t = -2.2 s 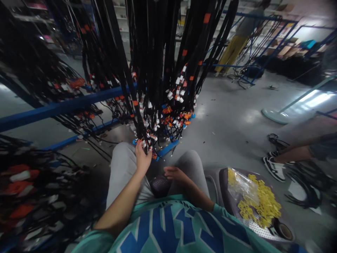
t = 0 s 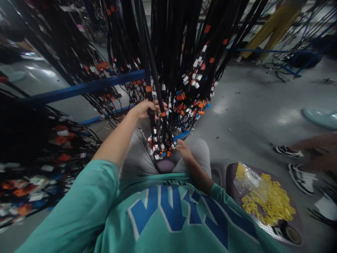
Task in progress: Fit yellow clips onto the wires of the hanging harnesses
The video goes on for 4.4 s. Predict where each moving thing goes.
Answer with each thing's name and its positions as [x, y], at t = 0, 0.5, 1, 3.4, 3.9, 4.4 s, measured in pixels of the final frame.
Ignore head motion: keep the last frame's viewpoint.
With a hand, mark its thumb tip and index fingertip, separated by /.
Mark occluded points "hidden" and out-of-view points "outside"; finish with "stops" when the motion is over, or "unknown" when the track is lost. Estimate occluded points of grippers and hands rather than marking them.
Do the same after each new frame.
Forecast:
black wire harness with white and orange connectors: [160, 134] [163, 134] [166, 137] hidden [179, 125] [179, 132]
left hand: [155, 110]/[164, 106] [168, 111]/[169, 107] [165, 120]/[164, 118] unknown

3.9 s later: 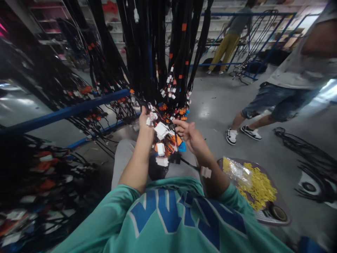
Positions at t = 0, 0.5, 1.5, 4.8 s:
black wire harness with white and orange connectors: [161, 132] [162, 139] [156, 144] hidden
right hand: [179, 128]/[170, 124] [175, 132]/[168, 131] [164, 152]/[160, 138] [183, 148]/[178, 148]

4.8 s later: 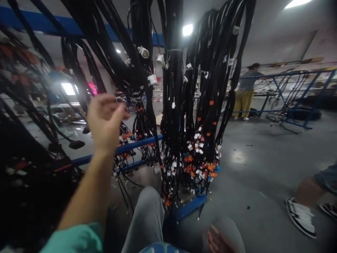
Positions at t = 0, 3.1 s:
left hand: [128, 113]/[119, 107] [187, 235]/[199, 220]

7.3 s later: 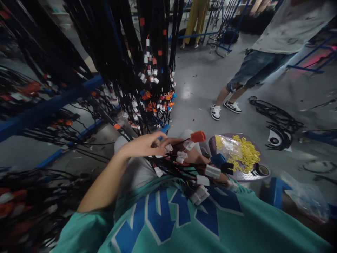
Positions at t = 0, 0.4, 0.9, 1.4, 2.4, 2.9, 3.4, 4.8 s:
black wire harness with white and orange connectors: [176, 167] [175, 165] [173, 164] [171, 165] [174, 162] [173, 162] [170, 167] [160, 171]
left hand: [164, 155]/[169, 142] [170, 160]/[181, 138] [173, 145]/[174, 149] [169, 143]/[165, 148] [171, 143]/[160, 148] [169, 140]/[166, 143] [162, 141]/[162, 145] [153, 145]/[154, 153]

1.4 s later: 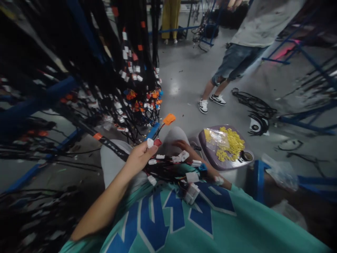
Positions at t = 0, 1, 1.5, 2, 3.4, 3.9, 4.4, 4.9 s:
black wire harness with white and orange connectors: [163, 169] [166, 164] [165, 164] [162, 171] [152, 178] stops
left hand: [158, 146]/[156, 151] [161, 145]/[150, 151] [158, 143]/[156, 145] [151, 146]/[152, 148] [141, 151]/[144, 158] [147, 156]/[146, 152] [146, 157]/[147, 154] [150, 160]/[148, 157]
right hand: [178, 153]/[175, 146] [215, 144]/[214, 145] unknown

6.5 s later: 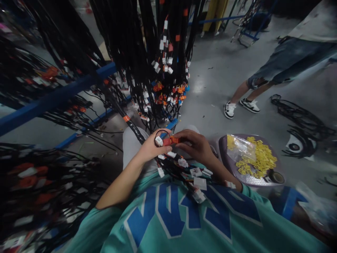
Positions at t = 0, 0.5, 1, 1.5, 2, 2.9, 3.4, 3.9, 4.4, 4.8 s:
black wire harness with white and orange connectors: [172, 166] [174, 165] [175, 162] [175, 160] [174, 161] [174, 169] [172, 168] [172, 168] [173, 168] [169, 155]
small yellow clip: hidden hidden hidden hidden hidden [182, 145] [174, 141] [173, 142] hidden hidden
left hand: [174, 147]/[169, 137] [175, 146]/[170, 143] [172, 143]/[169, 139] [171, 143]/[170, 139] [172, 143]/[170, 139] [173, 142]/[170, 144] [170, 140]/[171, 143] [170, 141]/[172, 142] [175, 142]/[173, 144] [164, 124]/[160, 130]
right hand: [175, 146]/[173, 140] [184, 145]/[182, 135] [237, 156]/[234, 154] unknown

